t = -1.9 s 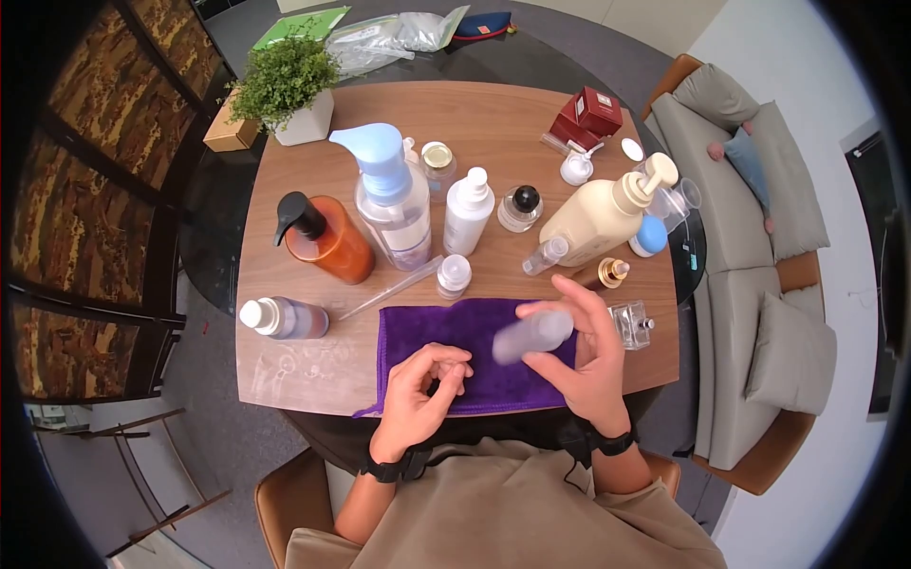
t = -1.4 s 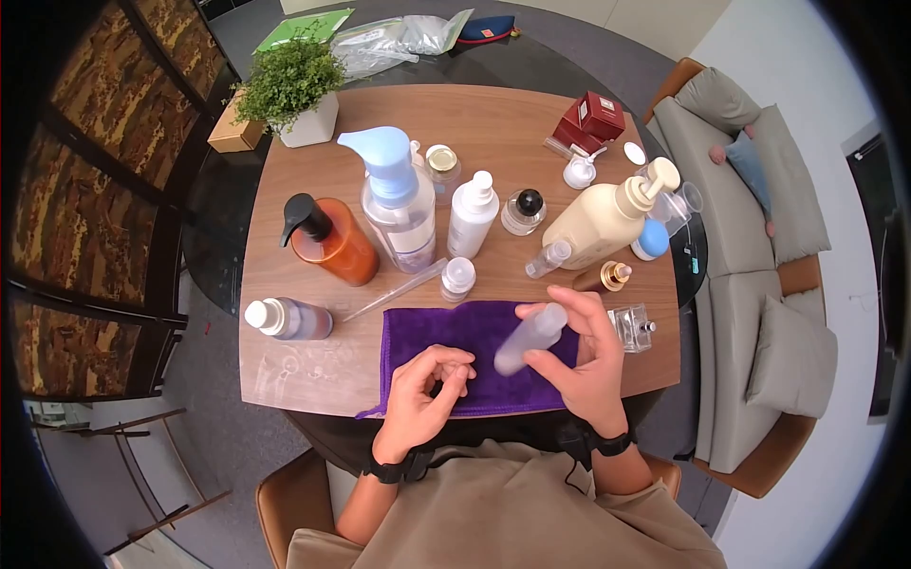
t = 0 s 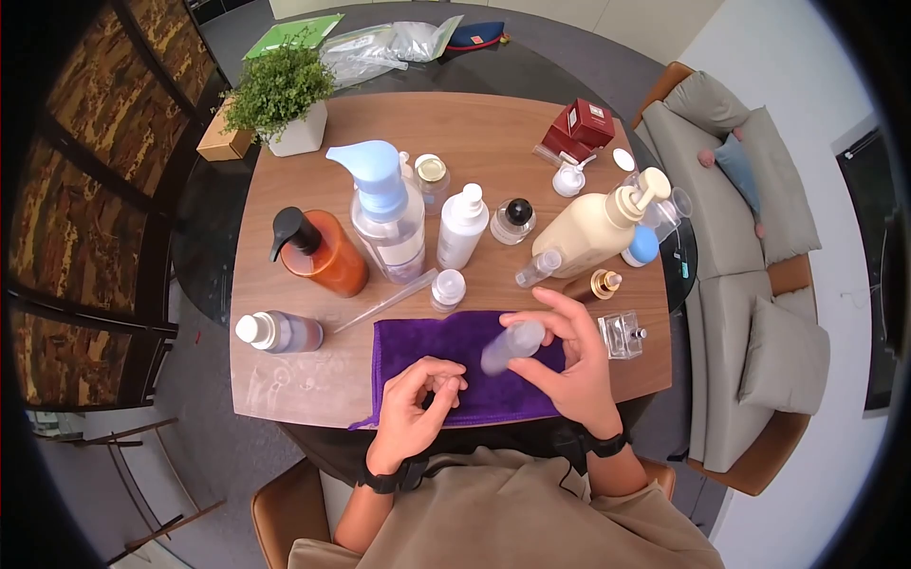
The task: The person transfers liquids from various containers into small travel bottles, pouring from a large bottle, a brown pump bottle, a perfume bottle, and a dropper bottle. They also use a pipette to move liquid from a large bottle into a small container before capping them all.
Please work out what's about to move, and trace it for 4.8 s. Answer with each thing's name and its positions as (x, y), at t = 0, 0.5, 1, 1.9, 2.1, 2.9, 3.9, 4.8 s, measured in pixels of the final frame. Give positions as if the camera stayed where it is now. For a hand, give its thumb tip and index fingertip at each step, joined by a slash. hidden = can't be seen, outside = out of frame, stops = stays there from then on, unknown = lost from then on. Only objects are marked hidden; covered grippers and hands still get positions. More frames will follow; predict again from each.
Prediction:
frosted travel bottle: (512, 346) (508, 334) (482, 290) stops
small clear travel bottle: (534, 270) (534, 270) (533, 273) (533, 279) (529, 301) (491, 422) (465, 394) (467, 381)
small clear bottle cap: (549, 259) (549, 259) (549, 259) (552, 283) (566, 302) hidden (535, 373) (509, 356)
left hand: (453, 380)/(461, 371) (455, 379)/(461, 370) (455, 381)/(461, 371) (456, 380)/(462, 370) (456, 382)/(461, 368) (517, 441)/(514, 407) (487, 409)/(479, 385) (441, 422)/(405, 389)
right hand: (509, 370)/(533, 293) (498, 360)/(522, 291) (477, 311)/(487, 256) (540, 290)/(542, 265) (545, 308)/(560, 285) (500, 412)/(528, 403) (529, 386)/(526, 365) (521, 376)/(525, 358)

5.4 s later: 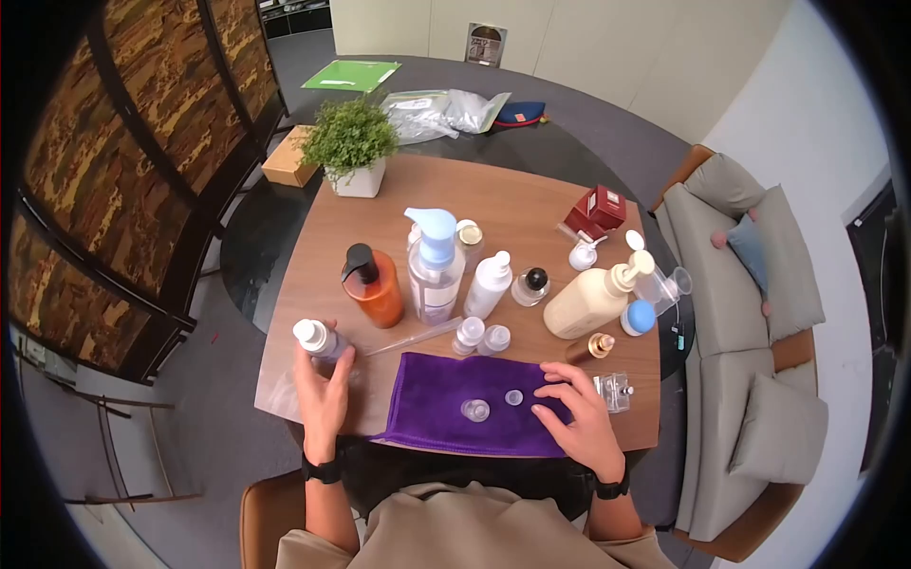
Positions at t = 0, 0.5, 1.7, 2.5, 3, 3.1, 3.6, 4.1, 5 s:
small clear travel bottle: (475, 410) hidden (473, 414) (491, 434) (493, 434) (490, 432) stops
bluish bottle with white pump top: (325, 343) (455, 444) (529, 433) stops
left hand: (352, 352)/(326, 325) (478, 471)/(459, 418) (492, 431)/(491, 398) (503, 452)/(505, 419) (503, 452)/(505, 419) (503, 451)/(505, 418) stops
right hand: (536, 411)/(541, 397) (517, 480)/(519, 411) (526, 416)/(511, 430) (512, 430)/(509, 441) (514, 429)/(512, 440) (513, 430)/(513, 440) (512, 427)/(509, 436) stops

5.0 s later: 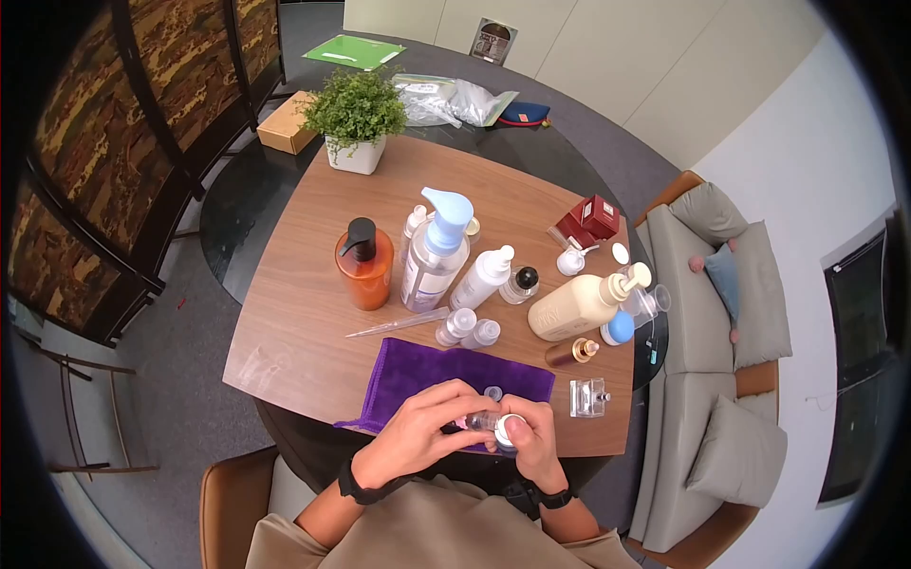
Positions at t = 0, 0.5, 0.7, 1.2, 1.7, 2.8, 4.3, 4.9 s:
small clear travel bottle: (480, 421) (479, 423) (480, 423) (456, 400) (451, 387) stops
bluish bottle with white pump top: (510, 432) (511, 435) (512, 434) (554, 401) (536, 333) (528, 330) stops
clear plastic pipette: (399, 324) (399, 324) (399, 324) (399, 324) (399, 324) (406, 381) (475, 388) (475, 388)
amber bottle with black pump: (364, 266) (364, 266) (364, 266) (364, 266) (364, 266) (364, 266) (364, 267) (409, 453)
left hand: (487, 440)/(494, 407) (489, 443)/(495, 410) (489, 442)/(496, 409) (482, 420)/(480, 392) (459, 415)/(457, 362) (364, 411)/(369, 392) (394, 298)/(354, 242) (432, 501)/(410, 417)
right hand: (505, 419)/(496, 431) (506, 420)/(496, 432) (507, 421)/(498, 433) (554, 400)/(545, 379) (513, 337)/(536, 310) (477, 428)/(512, 359) (503, 398)/(518, 355) (481, 503)/(515, 444)

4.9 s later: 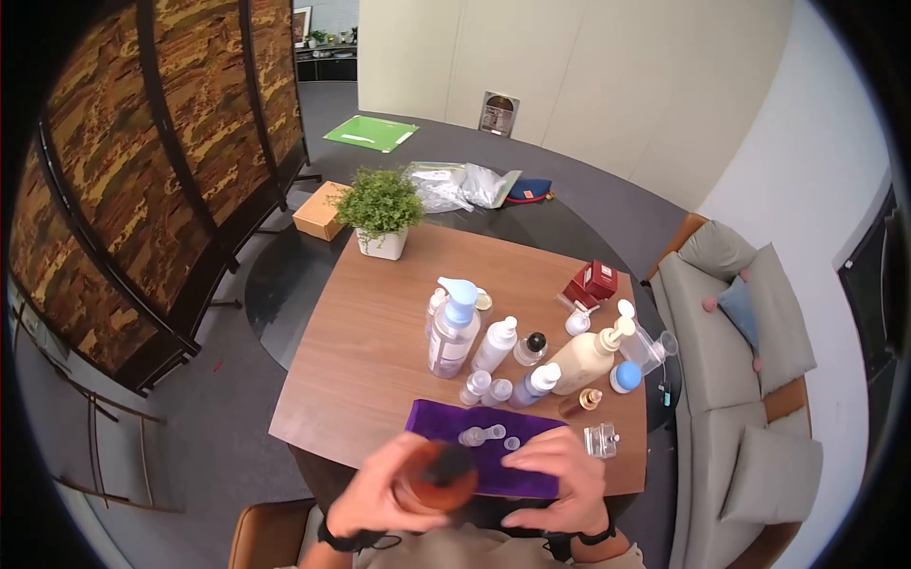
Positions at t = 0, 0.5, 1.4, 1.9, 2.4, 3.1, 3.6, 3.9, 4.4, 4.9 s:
amber bottle with black pump: (434, 479) (505, 497) (511, 505) (520, 487) (530, 487) (528, 497) (531, 496) (534, 483) (527, 487) (500, 484)
left hand: (453, 521)/(435, 452) (508, 523)/(494, 474) (511, 536)/(513, 491) (524, 517)/(512, 469) (531, 522)/(522, 468) (520, 537)/(530, 490) (525, 534)/(534, 483) (538, 517)/(539, 471) (527, 519)/(530, 462) (508, 520)/(504, 462)
right hand: (492, 516)/(515, 463) (505, 507)/(527, 473) (523, 487)/(540, 491) (522, 482)/(549, 469) (549, 483)/(566, 445) (562, 507)/(544, 465) (593, 479)/(550, 488) (584, 461)/(553, 471) (597, 439)/(565, 435) (569, 476)/(553, 445)

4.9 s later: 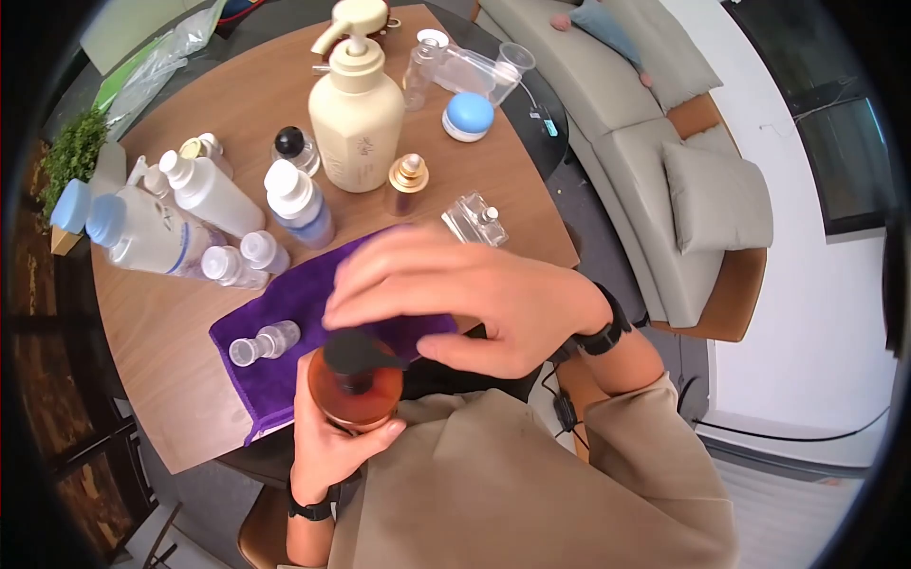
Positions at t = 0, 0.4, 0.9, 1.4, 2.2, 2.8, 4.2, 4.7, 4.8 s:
small clear travel bottle: (279, 337) (279, 337) (279, 337) (279, 337) (279, 337) (318, 368) stops
clear plastic pipette: (252, 349) (252, 349) (252, 349) (252, 349) (252, 349) (315, 379) (313, 369) stops
amber bottle with black pump: (354, 385) (386, 393) (451, 299) (415, 317) (356, 348) (361, 365) stops
left hand: (403, 427)/(343, 344) (427, 449)/(392, 374) (473, 513)/(500, 483) (505, 496)/(520, 472) (318, 365)/(248, 301) (331, 375)/(312, 330) (319, 377)/(314, 351) stops
right hand: (427, 346)/(341, 327) (405, 409)/(338, 372) (450, 321)/(407, 229) (396, 339)/(337, 262) (346, 353)/(321, 316) (363, 339)/(344, 331) (350, 341)/(347, 332) stops

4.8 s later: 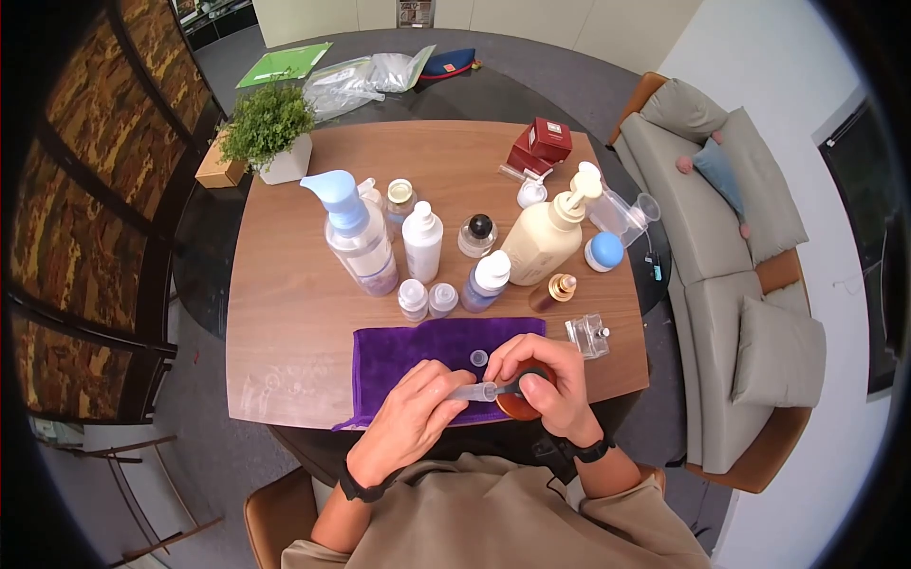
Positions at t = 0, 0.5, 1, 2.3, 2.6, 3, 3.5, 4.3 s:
small clear travel bottle: (450, 394) (450, 392) (422, 374) (405, 357) stops
clear plastic pipette: (474, 393) (474, 392) (438, 365) (409, 348) stops
amber bottle with black pump: (524, 394) (525, 393) (537, 394) (315, 419) (273, 327) (287, 304) stops
left hand: (461, 401)/(469, 381) (457, 400)/(465, 381) (447, 390)/(440, 352) (302, 439)/(260, 361) (274, 328)/(256, 289) (299, 311)/(275, 271) (387, 446)/(364, 452) (394, 397)/(362, 361)
right hand: (517, 381)/(506, 377) (517, 381)/(507, 375) (542, 378)/(512, 375) (534, 431)/(554, 414) (577, 426)/(582, 424) (507, 388)/(508, 361) (468, 421)/(467, 389) (489, 372)/(479, 346)

